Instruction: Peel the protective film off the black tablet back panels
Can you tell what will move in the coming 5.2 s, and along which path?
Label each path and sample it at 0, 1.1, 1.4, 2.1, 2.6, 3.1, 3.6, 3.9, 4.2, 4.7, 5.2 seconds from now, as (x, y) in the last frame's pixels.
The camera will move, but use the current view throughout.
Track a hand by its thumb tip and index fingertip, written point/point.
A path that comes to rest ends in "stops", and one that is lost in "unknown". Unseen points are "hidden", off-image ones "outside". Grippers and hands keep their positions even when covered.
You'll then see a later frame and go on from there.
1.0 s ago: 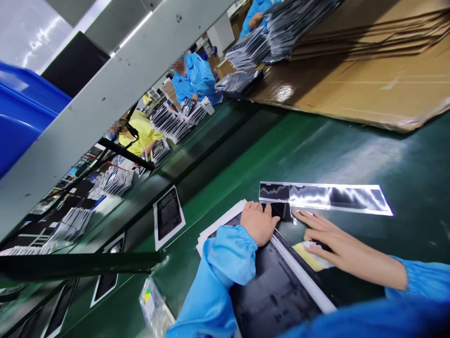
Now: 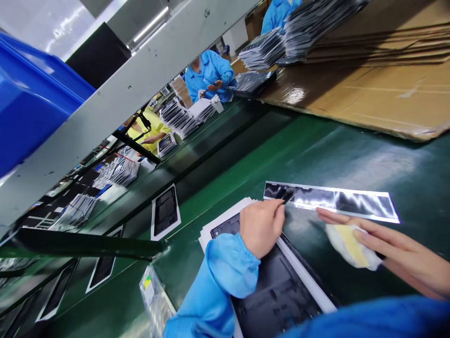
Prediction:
yellow and white wiping pad: (353, 245) (320, 230) (314, 228) (243, 219) stops
small black film piece: (280, 195) (244, 218) (240, 223) (236, 227) (237, 227) stops
left hand: (281, 207)/(286, 205) (228, 217)/(232, 212) (222, 223)/(225, 214) (222, 225)/(228, 222) (222, 224)/(228, 221) (222, 224)/(229, 221) (223, 225)/(229, 221) (223, 225)/(228, 221) (223, 225)/(229, 221) (225, 226)/(229, 221) (227, 227)/(228, 222)

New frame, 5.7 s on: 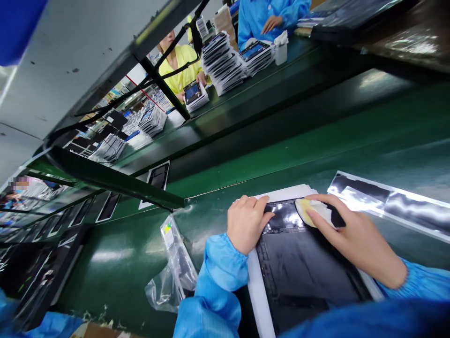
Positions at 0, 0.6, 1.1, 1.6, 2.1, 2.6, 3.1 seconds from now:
yellow and white wiping pad: (314, 212) (307, 212) (309, 213) (370, 205) (377, 210) (360, 235) (359, 236)
left hand: (269, 212)/(266, 200) (257, 234)/(277, 228) (260, 231)/(281, 224) (298, 222)/(307, 211) (299, 219)/(305, 211) (283, 194)/(280, 198) (282, 190)/(279, 197)
right hand: (312, 215)/(306, 202) (298, 213)/(293, 203) (310, 213)/(305, 202) (379, 204)/(360, 191) (390, 207)/(366, 203) (366, 224)/(346, 216) (366, 226)/(343, 205)

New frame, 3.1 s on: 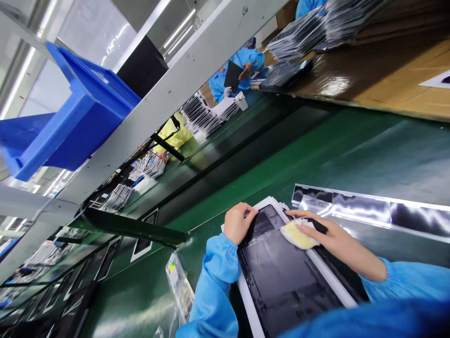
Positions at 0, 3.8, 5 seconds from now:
yellow and white wiping pad: (300, 234) outside hidden
clear liner strip with black film pieces: (373, 209) (370, 199) (373, 203)
left hand: (253, 209)/(254, 215) (382, 215)/(381, 198) (390, 214)/(371, 213)
right hand: (299, 225)/(288, 212) outside unknown

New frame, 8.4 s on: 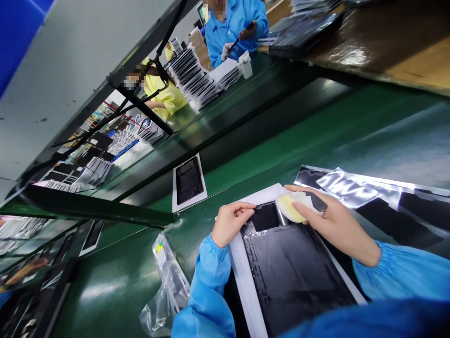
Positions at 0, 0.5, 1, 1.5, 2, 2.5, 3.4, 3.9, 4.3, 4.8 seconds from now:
yellow and white wiping pad: (294, 207) (293, 208) (292, 209) (293, 211) (294, 212) (292, 212) (290, 212) (291, 213) (291, 214) (325, 194)
small black film piece: (267, 217) (267, 217) (268, 216) (268, 216) (266, 216) (266, 216) (264, 217) (271, 215) (277, 212) (285, 209)
left hand: (252, 211)/(256, 208) (253, 211)/(257, 208) (253, 211)/(257, 207) (254, 210)/(257, 208) (256, 213)/(259, 209) (255, 213)/(257, 209) (251, 222)/(255, 212) (247, 233)/(267, 225) (245, 238)/(265, 227) (282, 225)/(294, 217)

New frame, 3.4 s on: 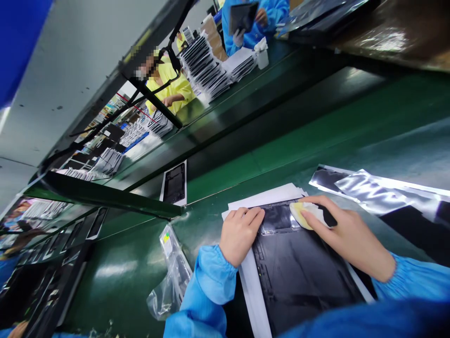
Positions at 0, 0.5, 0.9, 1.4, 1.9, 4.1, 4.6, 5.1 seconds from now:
yellow and white wiping pad: (307, 214) (307, 216) (307, 217) (349, 198) (333, 207) hidden hidden outside
small black film piece: (278, 218) (286, 216) (294, 214) (304, 212) (304, 212) hidden hidden hidden
black tablet back panel: (300, 268) (300, 268) (300, 268) (300, 268) (300, 268) (264, 222) (207, 167) (216, 174)
white foam sheet: (253, 279) (253, 279) (253, 279) (253, 279) (253, 279) (247, 185) (211, 188) (216, 196)
left hand: (260, 221)/(265, 211) (257, 232)/(278, 225) (252, 236)/(276, 227) (296, 227)/(309, 220) (297, 230)/(311, 221) (263, 217)/(263, 202) (202, 168)/(200, 167) (317, 211)/(323, 193)

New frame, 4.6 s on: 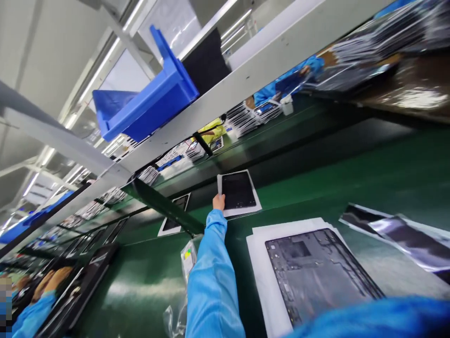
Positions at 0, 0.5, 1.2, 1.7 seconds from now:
small black film piece: (424, 249) (424, 249) outside (417, 240)
black tablet back panel: (238, 190) (250, 194) stops
white foam sheet: (239, 208) (248, 213) stops
left hand: (231, 190)/(229, 189) (349, 246)/(354, 229) outside (416, 246)/(421, 271)

